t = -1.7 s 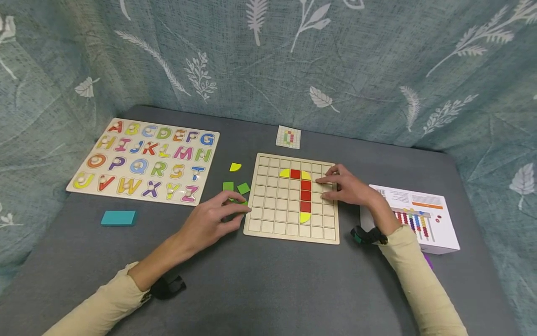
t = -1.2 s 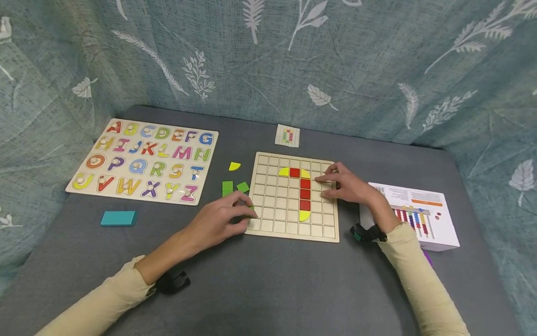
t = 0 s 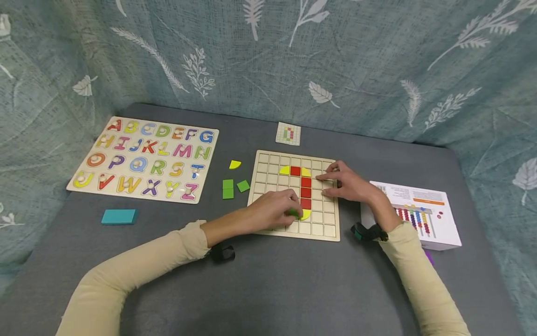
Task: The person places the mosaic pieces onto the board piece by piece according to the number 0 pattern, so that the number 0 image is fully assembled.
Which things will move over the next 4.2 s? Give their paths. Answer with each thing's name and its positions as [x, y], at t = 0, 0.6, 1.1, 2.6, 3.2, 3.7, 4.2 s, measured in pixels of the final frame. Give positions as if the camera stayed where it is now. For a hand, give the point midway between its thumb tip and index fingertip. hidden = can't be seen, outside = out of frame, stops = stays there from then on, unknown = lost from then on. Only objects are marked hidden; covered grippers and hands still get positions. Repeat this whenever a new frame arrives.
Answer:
left hand: [286, 217] [285, 219] [253, 218] [232, 167] stops

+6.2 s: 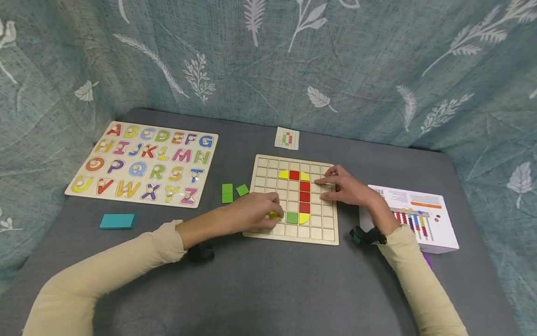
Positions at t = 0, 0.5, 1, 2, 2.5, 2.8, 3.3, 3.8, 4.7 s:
left hand: [269, 219] [275, 218] [273, 214] [270, 215] [250, 210] [203, 202] [207, 200] [222, 198] [223, 207]

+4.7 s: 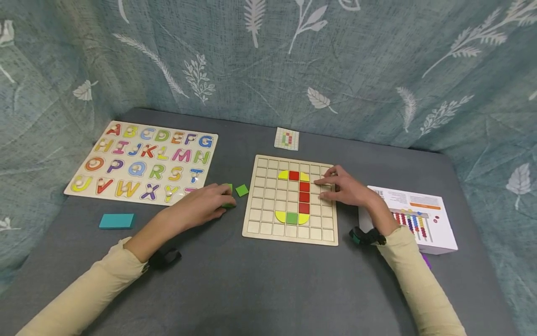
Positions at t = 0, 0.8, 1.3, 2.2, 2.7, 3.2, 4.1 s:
green square tile: [228, 204] [234, 205] [233, 204] [239, 202] [240, 202] [244, 198] [285, 181]
left hand: [222, 208] [230, 209] [229, 208] [235, 206] [236, 205] [239, 201] [279, 185]

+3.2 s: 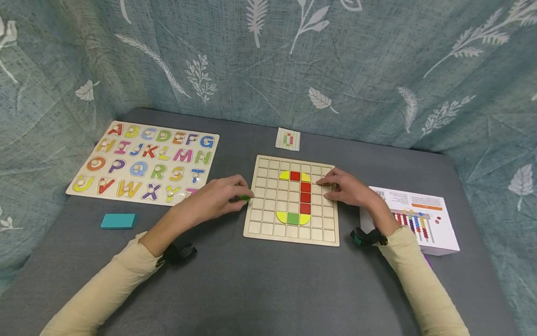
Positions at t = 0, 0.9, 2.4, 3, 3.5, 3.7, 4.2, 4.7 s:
green square tile: [245, 198] [286, 181] stops
left hand: [241, 201] [281, 185] [278, 188] [277, 187] [271, 190] [249, 188] [218, 190] [222, 191]

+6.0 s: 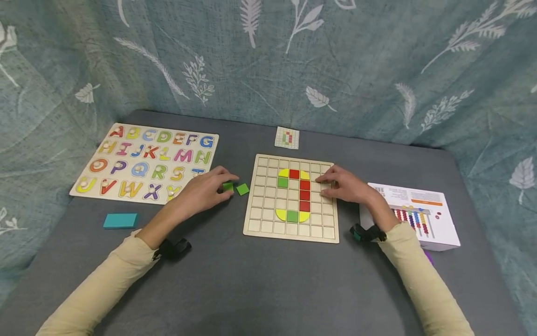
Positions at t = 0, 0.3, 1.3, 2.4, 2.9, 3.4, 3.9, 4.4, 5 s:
green square tile: [227, 187] [227, 187] [228, 189] [285, 189] stops
left hand: [226, 186] [227, 188] [224, 192] [279, 193] [276, 193] [275, 194] [258, 194] [246, 189] [241, 186]

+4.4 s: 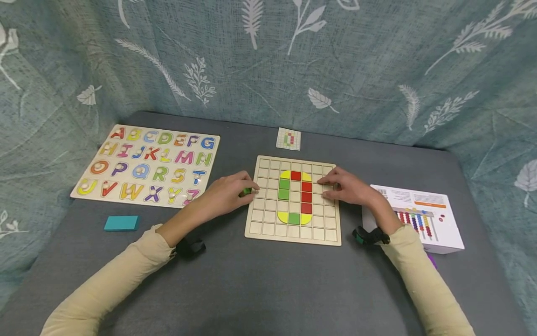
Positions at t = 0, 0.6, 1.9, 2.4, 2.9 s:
green square tile: [246, 191] [244, 190] [287, 201] [282, 206] [283, 205]
left hand: [247, 192] [242, 188] [278, 202] [275, 208] [274, 203]

